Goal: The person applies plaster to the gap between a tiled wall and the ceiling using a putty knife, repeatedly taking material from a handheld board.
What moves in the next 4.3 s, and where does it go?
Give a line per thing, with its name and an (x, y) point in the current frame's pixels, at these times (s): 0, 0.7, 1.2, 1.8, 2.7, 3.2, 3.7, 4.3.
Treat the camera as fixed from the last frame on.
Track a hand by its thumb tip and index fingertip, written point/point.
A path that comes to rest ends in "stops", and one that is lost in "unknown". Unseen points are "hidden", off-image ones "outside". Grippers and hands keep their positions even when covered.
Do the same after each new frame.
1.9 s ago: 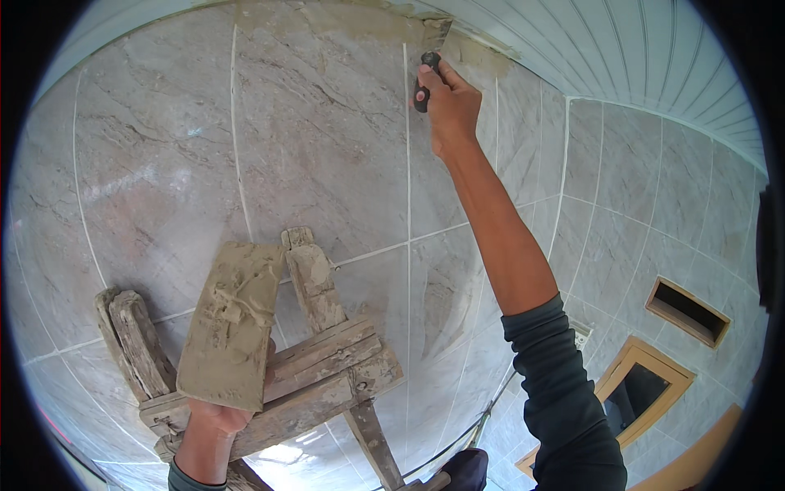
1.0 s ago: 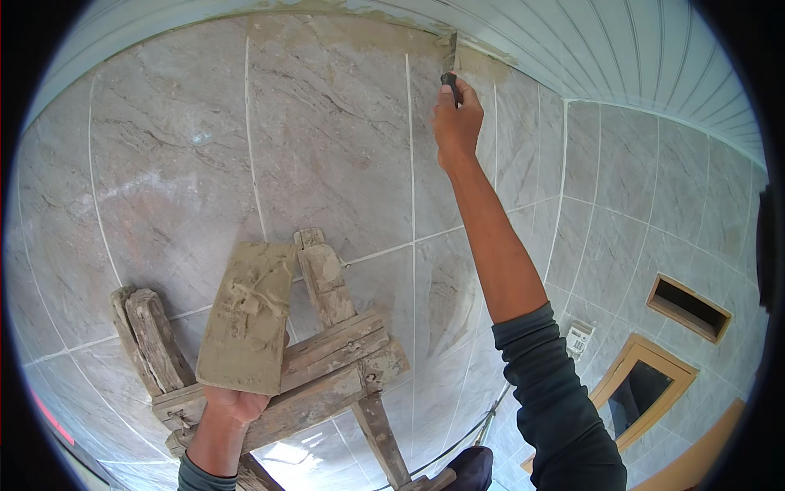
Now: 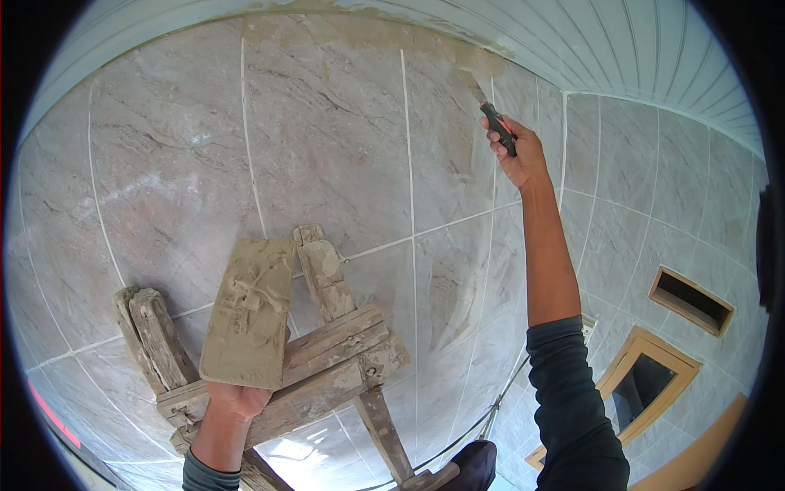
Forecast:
putty knife with black and red handle: (488, 110) (512, 66) (510, 67) (520, 71) (489, 83) (519, 94) (508, 80) (512, 110)
left hand: (223, 324)/(254, 305) (218, 330)/(251, 312) (216, 334)/(248, 311) (213, 339)/(249, 313) (211, 354)/(245, 320) (213, 340)/(244, 312) (225, 353)/(250, 321) (217, 354)/(244, 319)
right hand: (507, 119)/(489, 112) (532, 71)/(515, 71) (528, 71)/(513, 69) (536, 75)/(522, 74) (492, 98)/(497, 88) (528, 104)/(522, 99) (522, 88)/(509, 85) (527, 111)/(517, 112)

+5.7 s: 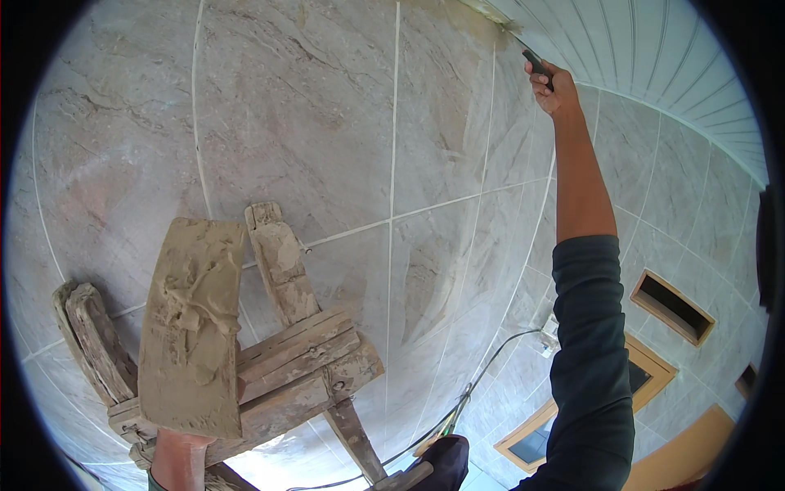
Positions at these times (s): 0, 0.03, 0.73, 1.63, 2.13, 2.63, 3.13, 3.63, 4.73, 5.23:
putty knife with black and red handle: (527, 55) (534, 60) (484, 295) (504, 339) (535, 388) (529, 364) (512, 232) (394, 5) (367, 72) outside
rectangular plaster-covered board: (193, 327) (199, 324) (342, 353) (428, 364) (406, 322) (438, 356) (303, 338) (207, 308) (220, 301) (222, 303)
left hand: (153, 331)/(188, 301) (161, 332)/(193, 304) (291, 359)/(340, 340) (417, 360)/(453, 354) (372, 337)/(397, 306) (412, 368)/(417, 315) (248, 329)/(307, 313) (180, 301)/(229, 290) stops
right hand: (543, 63)/(527, 57) (549, 69)/(533, 63) (502, 329)/(511, 292) (550, 345)/(517, 340) (578, 388)/(550, 387) (570, 364)/(544, 359) (567, 250)/(520, 245) (408, 27)/(402, 21) (403, 84)/(377, 79) outside

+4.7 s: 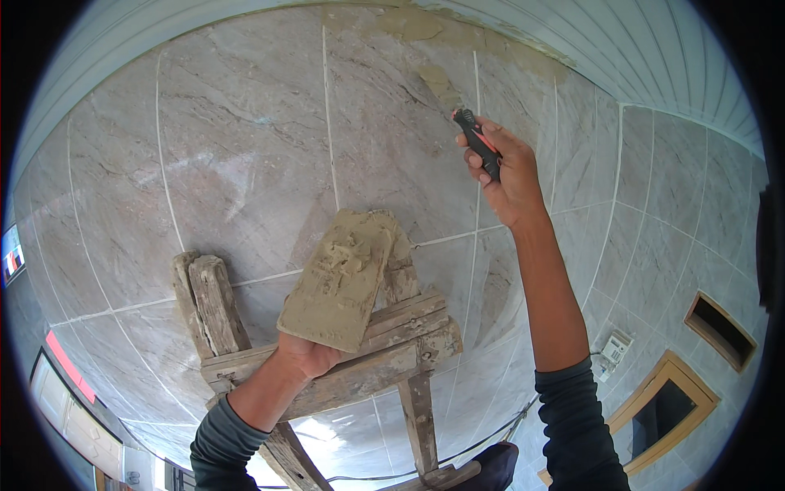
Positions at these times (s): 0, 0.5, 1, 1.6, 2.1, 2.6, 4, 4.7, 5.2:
putty knife with black and red handle: (461, 115) (463, 41) (441, 83) (456, 32) (436, 46) (411, 7) (316, 11) (486, 31) (370, 228)
rectangular plaster-covered board: (340, 280) (342, 281) (344, 279) (345, 279) (342, 280) (342, 283) (341, 281) (352, 279) (316, 269)
left hand: (311, 276)/(349, 272) (309, 277)/(349, 270) (309, 278)/(349, 270) (316, 284)/(354, 270) (315, 285)/(355, 271) (312, 284)/(358, 274) (317, 287)/(355, 272) (325, 278)/(368, 268) (306, 260)/(338, 252)
right hand: (487, 126)/(468, 121) (490, 46)/(476, 46) (472, 87)/(451, 89) (490, 39)/(467, 40) (456, 75)/(450, 49) (450, 16)/(416, 5) (359, 18)/(326, 6) (516, 49)/(494, 28) (407, 261)/(385, 228)

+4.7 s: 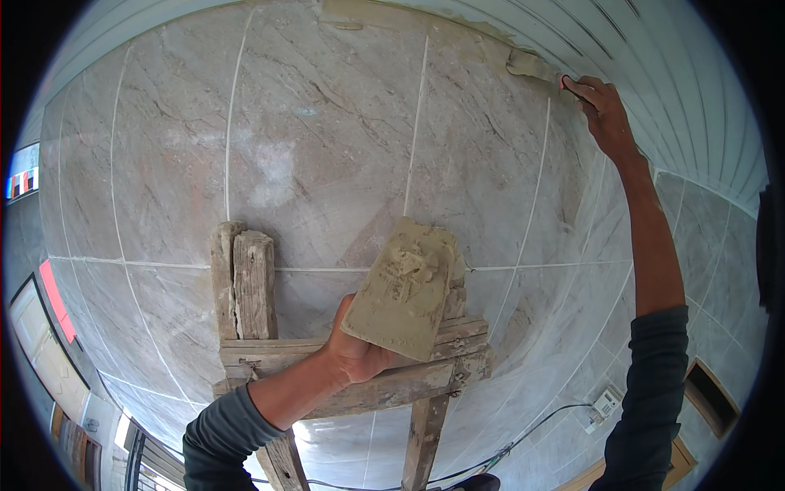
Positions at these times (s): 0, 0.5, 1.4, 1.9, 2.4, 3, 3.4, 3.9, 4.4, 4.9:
putty knife with black and red handle: (562, 81) (438, 243) (491, 321) (488, 255) (477, 169) (433, 24) (512, 72) (495, 95) (492, 16) (427, 82)
rectangular plaster-covered board: (402, 288) (373, 272) (377, 259) (399, 273) (369, 252) (374, 257) stops
left hand: (378, 282)/(418, 280) (366, 260)/(397, 259) (358, 267)/(372, 226) (383, 284)/(386, 232) (348, 264)/(379, 248) (350, 266)/(379, 253) (350, 269)/(379, 254) (354, 264)/(379, 249) (358, 263)/(380, 244) (355, 257)/(381, 240)
right hand: (584, 104)/(570, 80) (464, 282)/(455, 246) (546, 318)/(512, 313) (547, 251)/(513, 257) (509, 187)/(494, 169) (467, 43)/(449, 25) (530, 97)/(522, 77) (527, 106)/(506, 106) (527, 5)/(512, 21) (452, 83)/(440, 91)

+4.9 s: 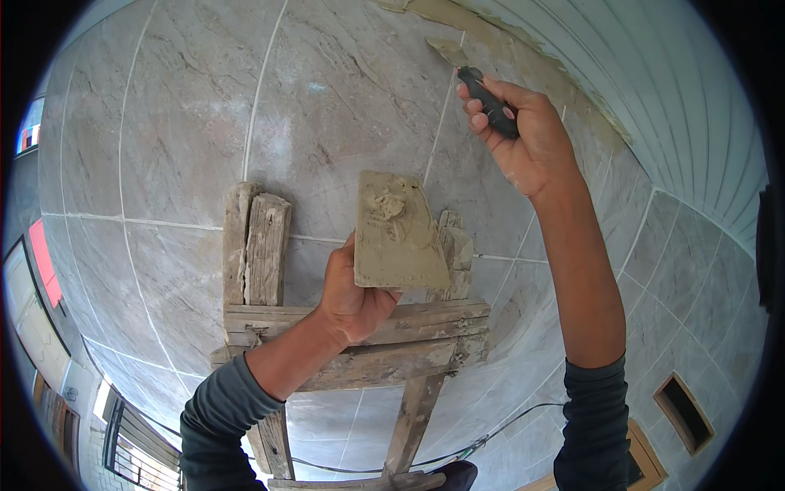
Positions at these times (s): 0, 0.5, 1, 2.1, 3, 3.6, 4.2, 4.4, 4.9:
putty knife with black and red handle: (467, 75) (509, 4) (434, 6) (470, 180) (507, 44) (556, 131) (497, 249) (520, 257) (500, 265)
rectangular plaster-covered board: (397, 232) (397, 232) (395, 231) (379, 227) (370, 214) (382, 223) (369, 225) (381, 224) (416, 237)
left hand: (375, 231)/(400, 217) (376, 234)/(398, 215) (374, 233)/(396, 212) (355, 231)/(388, 218) (343, 220)/(374, 204) (356, 227)/(387, 214) (351, 226)/(379, 215) (349, 227)/(385, 211) (404, 245)/(406, 196)
right hand: (491, 81)/(477, 86) outside/(525, 7) outside/(445, 8) (499, 212)/(492, 170) (533, 70)/(515, 44) (565, 162)/(566, 128) (518, 278)/(512, 247) (543, 289)/(542, 252) (551, 273)/(510, 269)

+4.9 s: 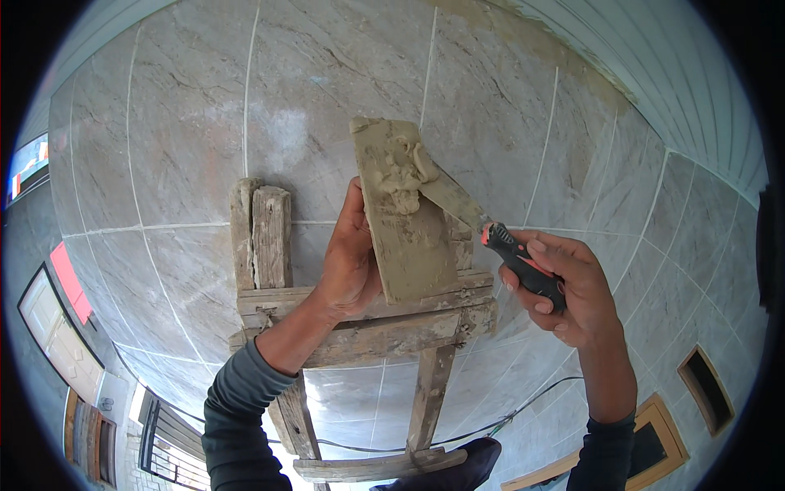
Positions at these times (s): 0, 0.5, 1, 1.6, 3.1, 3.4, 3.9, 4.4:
putty knife with black and red handle: (488, 232) (519, 81) outside (504, 33) (398, 49) outside outside outside
rectangular plaster-covered board: (404, 211) (400, 211) (401, 206) (396, 203) (372, 201) (376, 198) (377, 195) (387, 192)
left hand: (391, 219)/(391, 173) (380, 212)/(396, 182) (383, 213)/(393, 186) (378, 208)/(386, 182) (351, 204)/(362, 173) (354, 200)/(366, 171) (358, 198)/(368, 166) (369, 197)/(378, 166)
right hand: (540, 237)/(501, 235) (557, 100)/(527, 93) (476, 18)/outside (530, 58)/(516, 31) (421, 84)/(418, 62) outside outside outside

